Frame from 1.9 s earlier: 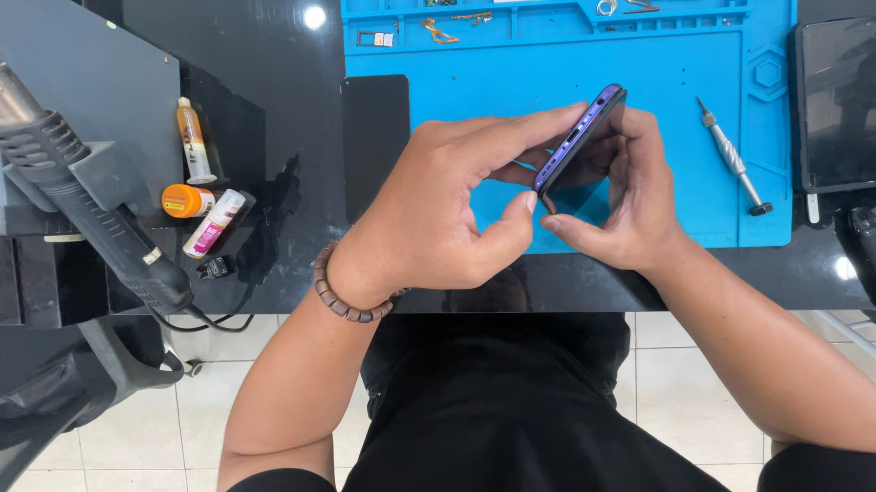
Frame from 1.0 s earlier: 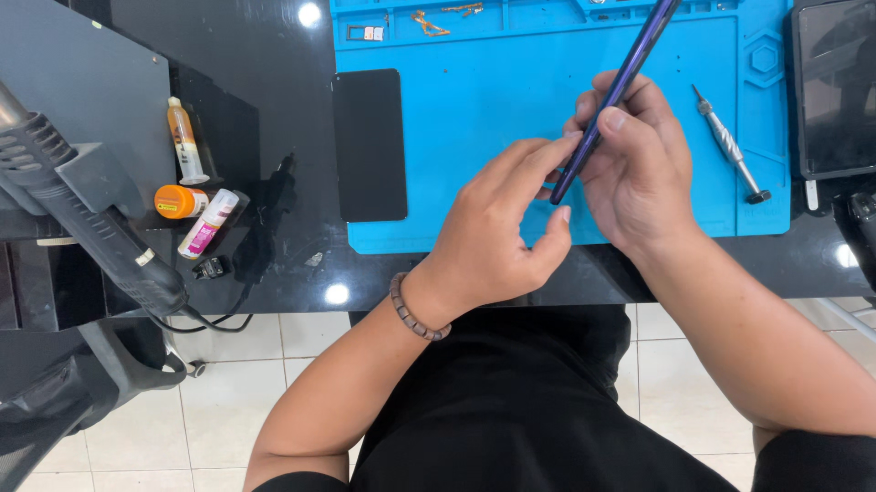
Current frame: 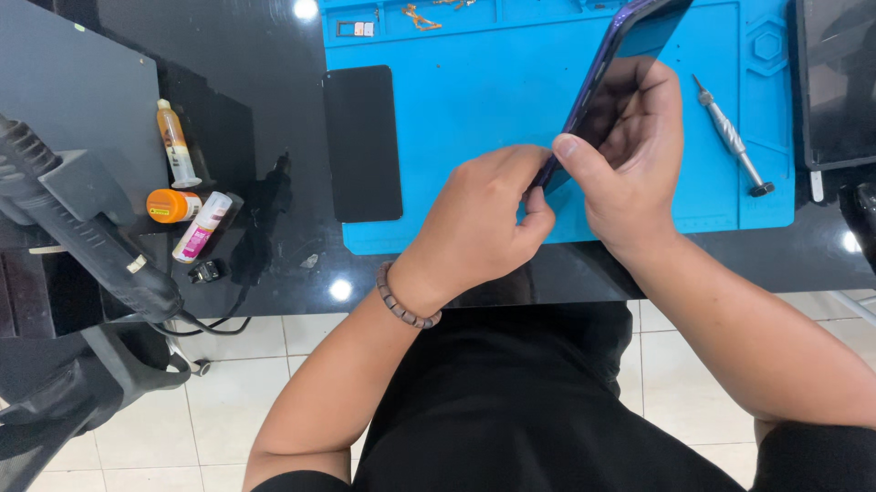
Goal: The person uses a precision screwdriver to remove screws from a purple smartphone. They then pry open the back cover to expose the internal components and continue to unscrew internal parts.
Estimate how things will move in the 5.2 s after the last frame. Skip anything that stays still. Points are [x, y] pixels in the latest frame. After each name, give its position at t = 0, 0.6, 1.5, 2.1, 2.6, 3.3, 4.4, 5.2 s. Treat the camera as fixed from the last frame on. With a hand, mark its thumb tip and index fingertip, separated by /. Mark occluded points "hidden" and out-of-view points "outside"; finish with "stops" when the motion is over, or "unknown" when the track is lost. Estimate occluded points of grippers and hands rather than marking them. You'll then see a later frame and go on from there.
purple smartphone: [609, 85] [629, 90] [630, 92] [600, 128] [600, 173] [594, 161] [612, 136] [618, 142]
left hand: [530, 193]/[533, 192] [527, 184]/[567, 146] [520, 184]/[551, 146] [484, 164]/[507, 137] [494, 181]/[533, 175] [504, 187]/[531, 146] [538, 179]/[535, 104] [556, 166]/[550, 95]
right hand: [561, 136]/[608, 85] [608, 112]/[637, 63] [632, 103]/[609, 84] [621, 201]/[636, 38] [617, 222]/[627, 101] [602, 213]/[630, 97] [594, 200]/[670, 109] [593, 203]/[674, 123]

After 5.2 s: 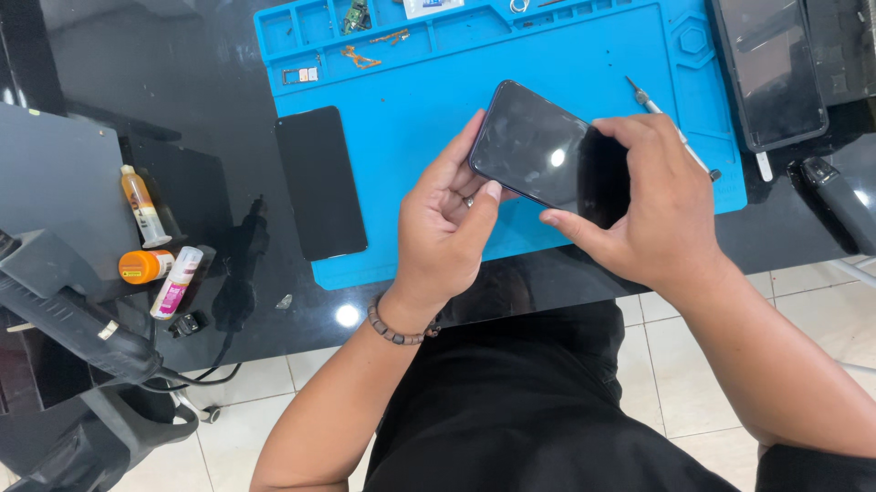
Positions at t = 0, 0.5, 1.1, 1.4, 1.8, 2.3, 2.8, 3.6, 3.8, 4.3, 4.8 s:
purple smartphone: [552, 154] [540, 152] [543, 159] [544, 164] [546, 173] [549, 175] [546, 180] [547, 182] [548, 177] [504, 175] [494, 177]
left hand: [494, 185]/[479, 119] [484, 181]/[476, 121] [471, 184]/[481, 135] [469, 188]/[482, 143] [468, 195]/[494, 160] [475, 207]/[486, 143] [474, 210]/[497, 157] [473, 216]/[497, 168] [473, 209]/[494, 161] [491, 219]/[458, 128] [509, 230]/[451, 113]
right hand: [541, 214]/[602, 129] [529, 212]/[594, 131] [535, 218]/[592, 137] [538, 220]/[592, 139] [543, 225]/[590, 139] [554, 227]/[577, 137] [558, 230]/[571, 140] [566, 225]/[564, 136] [556, 220]/[571, 131] [503, 234]/[535, 146] [525, 252]/[518, 156]

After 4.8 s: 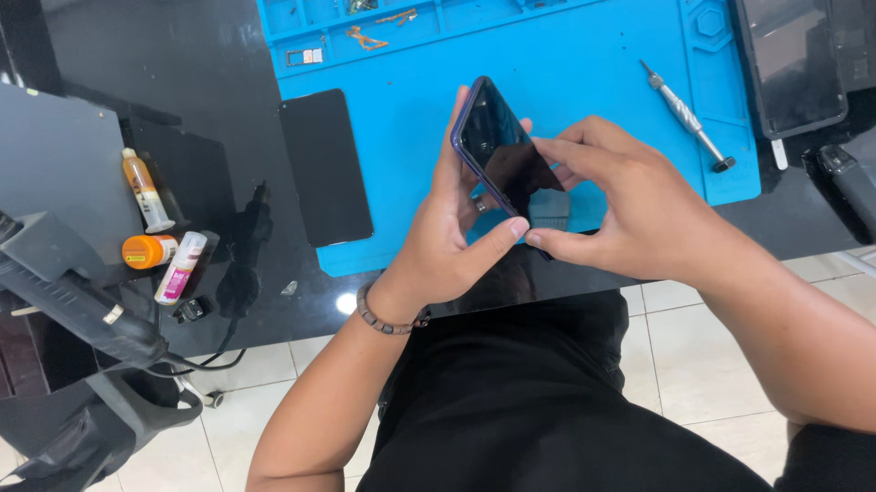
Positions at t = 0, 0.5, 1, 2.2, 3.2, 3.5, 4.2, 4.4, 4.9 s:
purple smartphone: [508, 161] [506, 167] [504, 163] [536, 158] [545, 172] [539, 198] [565, 158] [571, 144] [573, 137]
purple phone back cover: hidden hidden hidden hidden hidden [524, 147] [551, 196] [561, 180] [558, 183]
left hand: [524, 216]/[465, 94] [522, 218]/[457, 91] [524, 221]/[449, 93] [461, 193]/[457, 118] [471, 201]/[475, 138] [476, 197]/[486, 129] [475, 181]/[479, 120] [477, 175]/[480, 115] [476, 173]/[482, 107]
right hand: [537, 239]/[532, 141] [543, 243]/[529, 148] [534, 239]/[525, 146] [560, 213]/[553, 110] [578, 220]/[558, 120] [585, 231]/[549, 143] [600, 204]/[563, 114] [608, 176]/[570, 111] [602, 183]/[573, 90]

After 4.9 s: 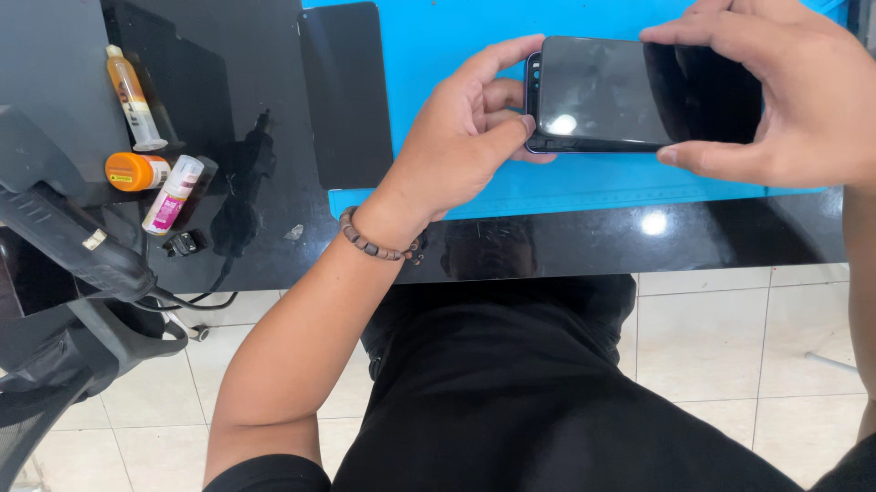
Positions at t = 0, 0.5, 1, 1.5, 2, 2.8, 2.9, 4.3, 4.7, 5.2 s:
purple smartphone: [643, 93] [625, 106] [614, 136] [610, 142] [607, 145] [581, 134] stops
purple phone back cover: [623, 145] [624, 44] [637, 63] [638, 64] [623, 52] [584, 36] [580, 36] [566, 34] stops
silver precision screwdriver: [766, 75] [766, 75] [766, 75] [766, 75] [766, 75] [766, 75] [766, 75] [848, 55] [606, 44] [609, 41]
left hand: [529, 121]/[547, 42] [523, 108]/[544, 24] [523, 107]/[552, 41] [521, 110]/[550, 58] [520, 105]/[528, 27] [484, 50]/outside [483, 49]/outside [506, 180]/[506, 137] [509, 185]/[496, 143] [515, 182]/[500, 145]
right hand: [665, 152]/[656, 34] [632, 141]/[677, 44] [656, 141]/[675, 113] [673, 141]/[655, 136] [639, 141]/[627, 151] [574, 188]/[602, 129] [575, 183]/[599, 131] [801, 42]/[799, 52] [572, 47]/outside [578, 45]/outside

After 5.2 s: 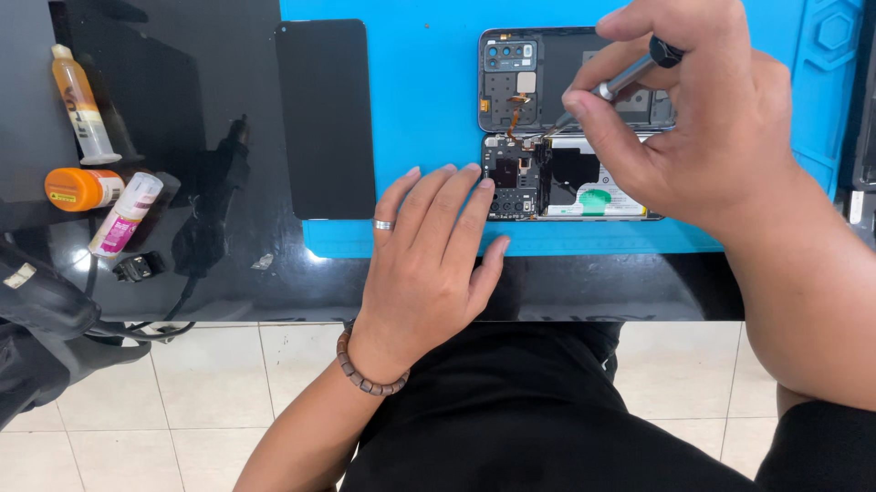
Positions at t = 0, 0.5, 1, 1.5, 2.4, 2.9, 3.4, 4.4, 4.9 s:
silver precision screwdriver: [613, 87] [596, 117] [583, 118] [587, 112] [591, 115] [597, 106] [599, 114] [611, 99] [647, 73]
left hand: [505, 230]/[491, 189] [508, 231]/[493, 190] [506, 233]/[492, 191] [505, 233]/[492, 191] [505, 230]/[492, 190] [505, 231]/[492, 191] [507, 231]/[493, 191] [508, 234]/[495, 193] [525, 158]/[519, 130]
right hand: [580, 89]/[621, 34] [537, 137]/[598, 79] [564, 139]/[587, 92] [562, 140]/[568, 103] [537, 139]/[595, 96] [549, 178]/[614, 69] [597, 130]/[612, 78] [595, 121]/[638, 60] [616, 103]/[679, 42]

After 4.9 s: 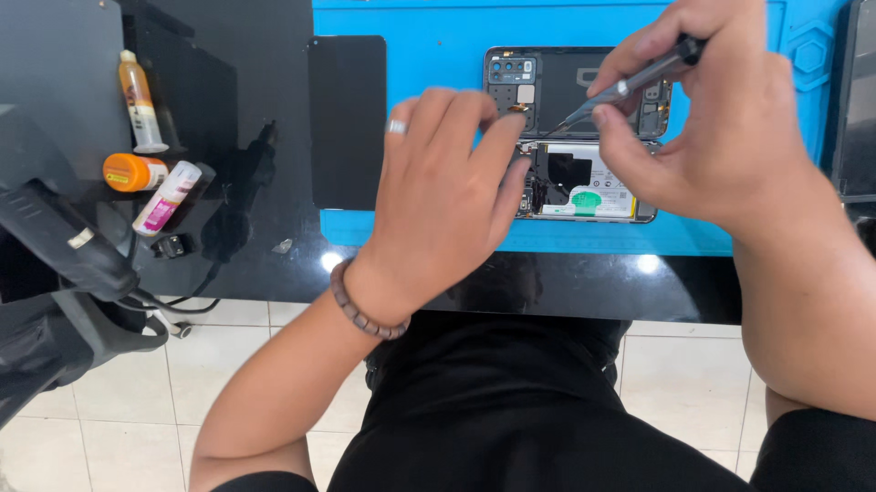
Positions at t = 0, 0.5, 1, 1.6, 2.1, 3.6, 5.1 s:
silver precision screwdriver: [627, 86] [624, 89] [658, 76] [612, 94] [548, 81] [549, 71] hidden
left hand: [518, 155]/[512, 130] [533, 145]/[522, 126] [540, 94]/[535, 109] [542, 93]/[535, 109] [513, 147]/[514, 141] [533, 136]/[517, 152] [528, 89]/[535, 115]
right hand: [597, 110]/[647, 58] [600, 109]/[651, 58] [628, 93]/[681, 47] [594, 117]/[633, 63] [547, 105]/[562, 49] [541, 72]/[561, 72] unknown

